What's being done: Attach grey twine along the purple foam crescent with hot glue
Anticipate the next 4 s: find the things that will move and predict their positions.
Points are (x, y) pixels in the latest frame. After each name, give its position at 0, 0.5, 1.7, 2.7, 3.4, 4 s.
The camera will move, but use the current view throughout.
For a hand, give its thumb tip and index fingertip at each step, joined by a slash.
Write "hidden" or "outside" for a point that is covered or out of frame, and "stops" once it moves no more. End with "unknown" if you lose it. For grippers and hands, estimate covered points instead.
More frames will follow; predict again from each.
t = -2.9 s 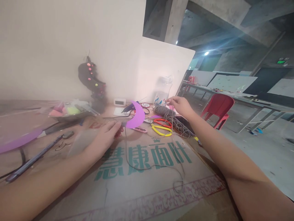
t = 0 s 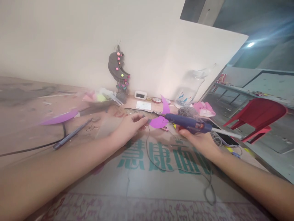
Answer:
dark blue hot glue gun: (189, 123) (181, 132) (179, 132) (179, 132) (180, 132) (182, 132)
right hand: (178, 128)/(179, 129) (172, 135)/(174, 134) (170, 136)/(171, 135) (170, 136)/(172, 134) (170, 135)/(171, 132) (171, 133)/(171, 130)

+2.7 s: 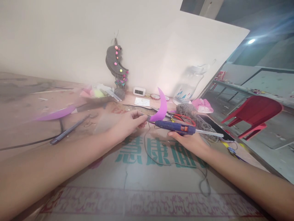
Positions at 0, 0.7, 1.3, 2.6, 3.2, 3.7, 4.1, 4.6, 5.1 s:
purple foam crescent: (163, 109) (163, 109) (163, 110) (165, 113) (170, 115) (165, 109) (160, 100) (166, 111) (172, 127)
dark blue hot glue gun: (176, 127) (178, 127) (180, 126) (205, 101) (154, 90) (151, 98) stops
grey twine strand: (169, 165) (169, 165) (169, 165) (169, 165) (169, 165) (169, 165) (166, 165) (152, 129) (165, 122)
left hand: (150, 117)/(145, 122) (150, 117)/(145, 123) (150, 117)/(145, 123) (149, 117)/(145, 123) (152, 120)/(148, 124) (149, 116)/(145, 121) (150, 117)/(148, 119) (151, 120)/(149, 123) (153, 128)/(153, 130)
right hand: (167, 132)/(170, 130) (168, 131)/(169, 128) (169, 129)/(169, 126) (191, 108)/(187, 120) (154, 98)/(155, 99) unknown

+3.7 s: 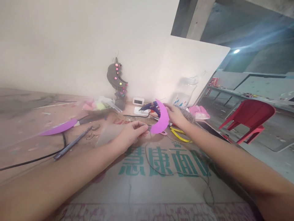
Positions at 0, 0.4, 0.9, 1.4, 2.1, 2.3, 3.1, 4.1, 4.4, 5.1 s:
purple foam crescent: (164, 119) (159, 110) (165, 121) (171, 136) (178, 140) (178, 143) (176, 131) (176, 135) (162, 115) (164, 119)
grey twine strand: (172, 173) (168, 175) (153, 139) (165, 131) (173, 121) (168, 127) (156, 136) (156, 138) (153, 128) (153, 134)
left hand: (149, 126)/(146, 131) (150, 127)/(148, 129) (151, 130)/(149, 132) (154, 137)/(153, 139) (156, 144)/(154, 144) (156, 144)/(155, 144) (154, 136)/(153, 138) (155, 138)/(154, 140) (152, 130)/(150, 131) (154, 130)/(148, 141)

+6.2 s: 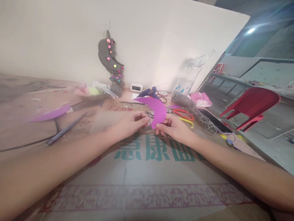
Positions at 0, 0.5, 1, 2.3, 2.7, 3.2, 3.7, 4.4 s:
purple foam crescent: (159, 109) (159, 108) (168, 102) (167, 109) (171, 106) (176, 117) (183, 134) (181, 133)
grey twine strand: (150, 122) (149, 122) (153, 121) (152, 125) (153, 120) (154, 123) (157, 136) (157, 136)
small thread snips: (150, 114) (150, 114) (150, 114) (150, 114) (150, 114) (150, 114) (153, 115) (156, 109)
left hand: (152, 119)/(148, 125) (152, 117)/(147, 124) (152, 121)/(152, 125) (153, 122)/(152, 127) (151, 118)/(147, 125) (154, 122)/(148, 130) (157, 133)/(151, 138) (157, 133)/(152, 139)
right hand: (154, 126)/(155, 125) (154, 126)/(156, 126) (158, 119)/(159, 123) (159, 118)/(160, 124) (163, 114)/(162, 120) (163, 117)/(162, 114) (160, 118)/(156, 111) (161, 112)/(160, 115)

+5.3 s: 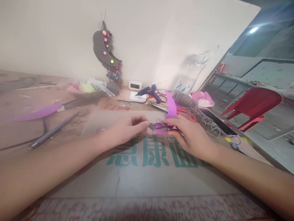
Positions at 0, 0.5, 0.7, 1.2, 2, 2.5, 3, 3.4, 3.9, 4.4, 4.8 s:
purple foam crescent: (172, 112) (170, 113) (170, 113) (171, 114) (172, 114) (172, 114) (172, 113) (173, 113) (179, 106) (157, 147) (153, 156)
grey twine strand: (152, 127) (153, 128) (153, 129) (153, 130) (153, 129) (153, 130) (153, 129) (153, 129) (156, 124) (151, 120) (153, 127)
small thread snips: (163, 126) (162, 127) (163, 129) (164, 130) (165, 128) (165, 128) (167, 128) (166, 128) (195, 113) (174, 164) (178, 126)
left hand: (151, 122)/(147, 131) (152, 124)/(148, 132) (152, 125)/(148, 132) (152, 126)/(149, 134) (153, 125)/(148, 133) (152, 125)/(148, 133) (153, 125)/(148, 133) (153, 125)/(148, 133) (151, 124)/(155, 122) (147, 116)/(145, 127) (149, 122)/(146, 134)
right hand: (169, 131)/(163, 124) (168, 132)/(162, 124) (168, 132)/(162, 125) (168, 133)/(163, 126) (170, 132)/(165, 125) (170, 132)/(164, 125) (171, 131)/(165, 125) (170, 132)/(165, 125) (179, 117)/(181, 118) (175, 143)/(167, 143) (177, 131)/(166, 116)

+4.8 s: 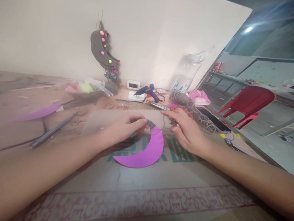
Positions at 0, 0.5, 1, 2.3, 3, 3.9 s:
small thread snips: (173, 121) (162, 128) (161, 129) (160, 130) (161, 129) (162, 127)
right hand: (174, 127)/(163, 114) (163, 131)/(159, 124) (162, 133)/(158, 126) (161, 135)/(158, 128) (164, 132)/(160, 126) (165, 132)/(160, 125)

